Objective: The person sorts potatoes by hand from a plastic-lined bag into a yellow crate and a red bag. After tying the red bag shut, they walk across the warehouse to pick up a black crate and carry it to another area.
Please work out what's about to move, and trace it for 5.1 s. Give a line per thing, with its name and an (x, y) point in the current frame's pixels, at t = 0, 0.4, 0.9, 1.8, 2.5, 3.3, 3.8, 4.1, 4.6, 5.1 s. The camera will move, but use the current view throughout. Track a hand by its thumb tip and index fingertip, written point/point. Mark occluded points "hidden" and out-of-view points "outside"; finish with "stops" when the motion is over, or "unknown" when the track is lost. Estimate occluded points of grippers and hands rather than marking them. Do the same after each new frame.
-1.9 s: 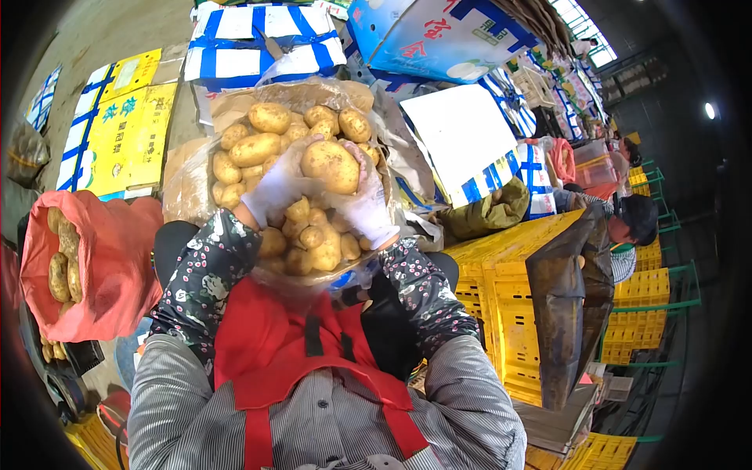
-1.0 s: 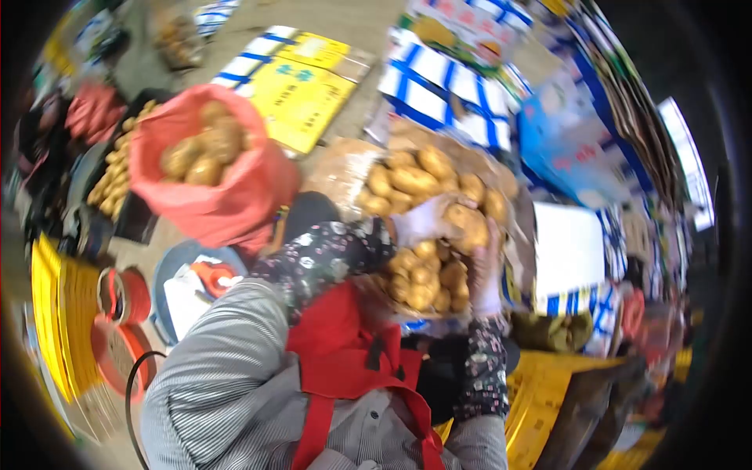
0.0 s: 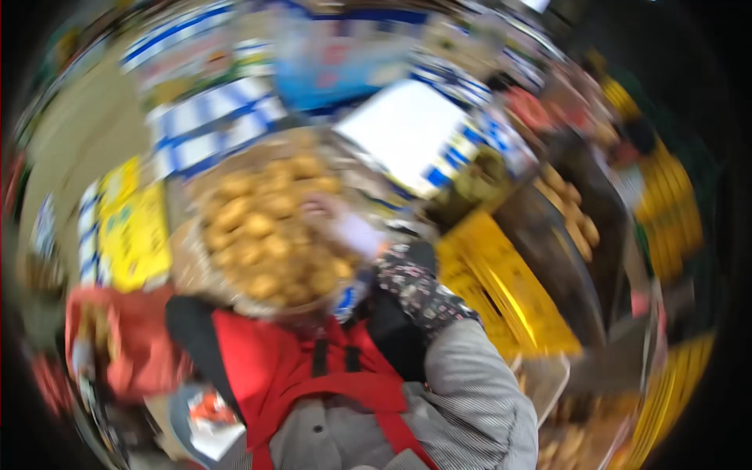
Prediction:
plump yellow-brown potato: hidden hidden (584, 248) (372, 203) (287, 182) (288, 200) (523, 157) (583, 260) hidden hidden
medium oval potato: hidden hidden hidden hidden hidden hidden (258, 222) (255, 223) (295, 217) (291, 211)
left hand: (89, 319)/(81, 316) (117, 232)/(106, 216) (246, 197)/(241, 168) (330, 192)/(347, 184) (272, 185)/(288, 178) (283, 204)/(290, 186) (253, 201)/(254, 191) (274, 254)/(282, 243) (292, 239)/(289, 202) (281, 213)/(289, 197)
right hand: (308, 222)/(305, 199) (641, 209)/(635, 195) (581, 248)/(589, 234) (399, 240)/(399, 181) (299, 194)/(305, 157) (298, 216)/(298, 180) (538, 163)/(531, 146) (565, 174)/(553, 145) (303, 225)/(302, 203) (295, 223)/(296, 196)

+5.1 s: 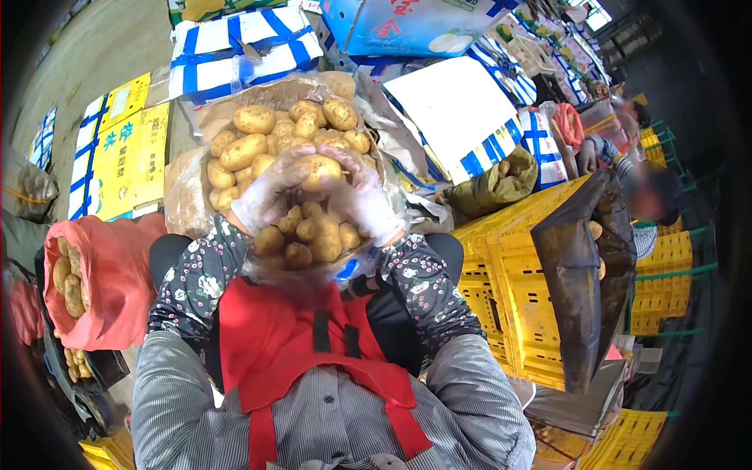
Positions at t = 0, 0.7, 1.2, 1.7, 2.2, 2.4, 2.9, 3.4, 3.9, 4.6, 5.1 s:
medium oval potato: (317, 173) (642, 245) hidden hidden hidden hidden hidden hidden hidden hidden hidden
smooth oval potato: hidden (275, 174) (305, 171) (510, 144) hidden hidden hidden hidden hidden hidden hidden
large oblong potato: hidden hidden hidden (253, 197) (260, 187) (287, 171) (304, 168) (304, 171) (304, 176) (310, 173) (317, 168)
left hand: (304, 171)/(316, 153) (275, 187)/(278, 153) (306, 198)/(310, 149) (255, 166)/(243, 161) (260, 172)/(259, 169) (259, 155)/(287, 146) (271, 149)/(293, 143) (282, 166)/(295, 145) (281, 178)/(299, 150) (278, 167)/(303, 147) (294, 174)/(304, 141)
right hand: (319, 189)/(325, 154) (649, 245)/(643, 194) (340, 174)/(322, 158) (528, 169)/(519, 146) (466, 138)/(445, 127) (332, 182)/(333, 151) (320, 190)/(321, 147) (319, 194)/(321, 151) (321, 196)/(323, 153) (343, 171)/(343, 153) (347, 164)/(338, 146)

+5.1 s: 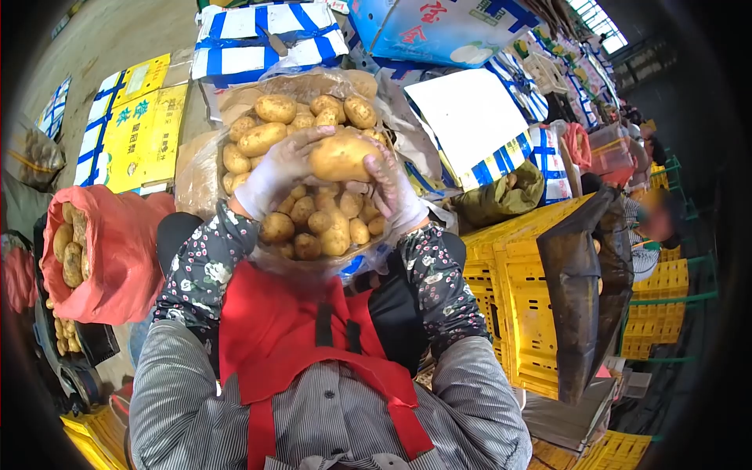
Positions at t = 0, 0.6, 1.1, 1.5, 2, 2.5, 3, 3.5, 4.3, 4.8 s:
large oblong potato: (344, 157) (617, 316) hidden hidden hidden hidden hidden hidden hidden hidden
long yellow potato: (261, 139) (270, 135) (305, 124) (330, 149) (335, 156) (342, 160) (341, 169) (641, 271) hidden hidden
thick oblong potato: hidden (276, 227) (276, 227) (276, 227) (276, 227) (276, 227) (276, 227) (294, 203) (322, 167) (328, 172)
left hand: (321, 161)/(331, 131) (267, 149)/(260, 121) (310, 130)/(310, 113) (310, 146)/(324, 134) (327, 174)/(325, 128) (327, 189)/(331, 129) (325, 166)/(332, 130) (282, 242)/(277, 216) (296, 143)/(322, 148) (311, 152)/(327, 161)
right hand: (373, 156)/(363, 140) (633, 234)/(630, 179) (373, 148)/(357, 148) (341, 179)/(353, 129) (344, 158)/(377, 118) (395, 136)/(370, 131) (338, 192)/(353, 148) (644, 294)/(650, 243) (335, 189)/(343, 148) (330, 188)/(346, 151)

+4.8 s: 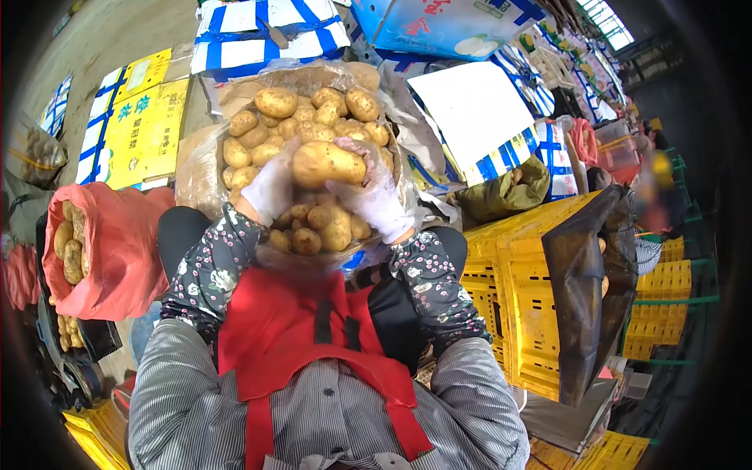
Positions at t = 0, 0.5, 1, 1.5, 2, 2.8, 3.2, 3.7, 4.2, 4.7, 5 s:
thick oblong potato: (329, 166) (345, 167) (341, 169) (429, 179) hidden hidden hidden hidden hidden hidden hidden
large broad potato: hidden hidden hidden hidden hidden hidden (284, 194) (322, 159) (314, 171) (314, 159) (313, 163)
left hand: (309, 145)/(326, 155) (342, 184)/(335, 141) (329, 195)/(336, 145) (295, 158)/(297, 157) (254, 221)/(252, 186) (269, 225)/(259, 202) (280, 187)/(280, 174) (287, 159)/(303, 150) (308, 165)/(287, 136) (295, 161)/(300, 130) (300, 164)/(302, 131)
right hand: (328, 182)/(345, 144) (379, 150)/(372, 136) (365, 150)/(374, 123) (478, 195)/(448, 174) (612, 235)/(599, 198) (385, 155)/(370, 154) (353, 167)/(346, 160) (351, 164)/(330, 157) (333, 174)/(322, 157) (326, 176)/(336, 135) (319, 185)/(335, 134)

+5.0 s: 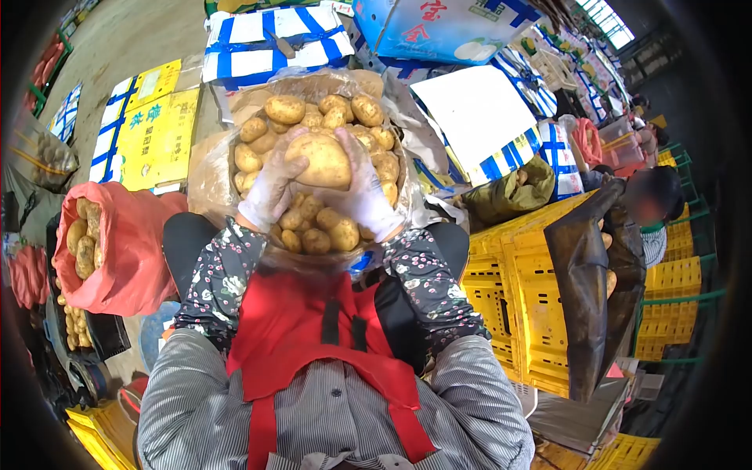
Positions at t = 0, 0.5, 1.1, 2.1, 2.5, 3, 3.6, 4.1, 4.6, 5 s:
large broad potato: (320, 161) (321, 170) (632, 287) hidden hidden hidden hidden hidden hidden hidden
small round potato: hidden hidden hidden (284, 165) (307, 191) (301, 175) (302, 155) (463, 135) hidden hidden
small yellow potato: hidden hidden hidden hidden hidden hidden (326, 196) (470, 165) (565, 163) hidden
left hand: (307, 161)/(308, 132) (311, 169)/(318, 145) (282, 164)/(280, 157) (284, 159)/(288, 148) (304, 159)/(321, 162) (309, 176)/(316, 156) (298, 149)/(325, 152) (320, 155)/(326, 147) (320, 146)/(327, 144) (309, 146)/(320, 144)
right hand: (326, 182)/(339, 134) (319, 197)/(333, 143) (645, 278)/(649, 221) (318, 206)/(329, 192) (336, 170)/(335, 154) (383, 217)/(389, 206) (332, 174)/(321, 168) (504, 154)/(484, 139) (571, 159)/(560, 145) (449, 127)/(448, 129)

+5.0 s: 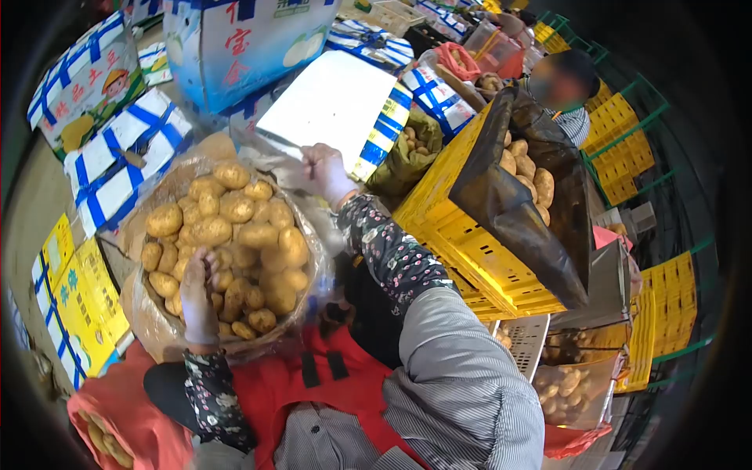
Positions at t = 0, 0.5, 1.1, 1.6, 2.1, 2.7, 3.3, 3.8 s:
speckled oval potato: hidden hidden (242, 245) (216, 261) (206, 267) stops
left hand: (194, 264)/(203, 250) (188, 288)/(183, 268) (206, 280)/(199, 261) (235, 294)/(213, 256) (224, 287)/(214, 254) (227, 293)/(201, 255) (217, 284)/(191, 255) (225, 295)/(191, 253)
right hand: (305, 153)/(305, 156) (265, 246)/(270, 219) (250, 249)/(240, 224) (210, 268)/(214, 230) (219, 251)/(210, 237) (218, 285)/(209, 242) (221, 241)/(215, 231) (226, 239)/(213, 226)

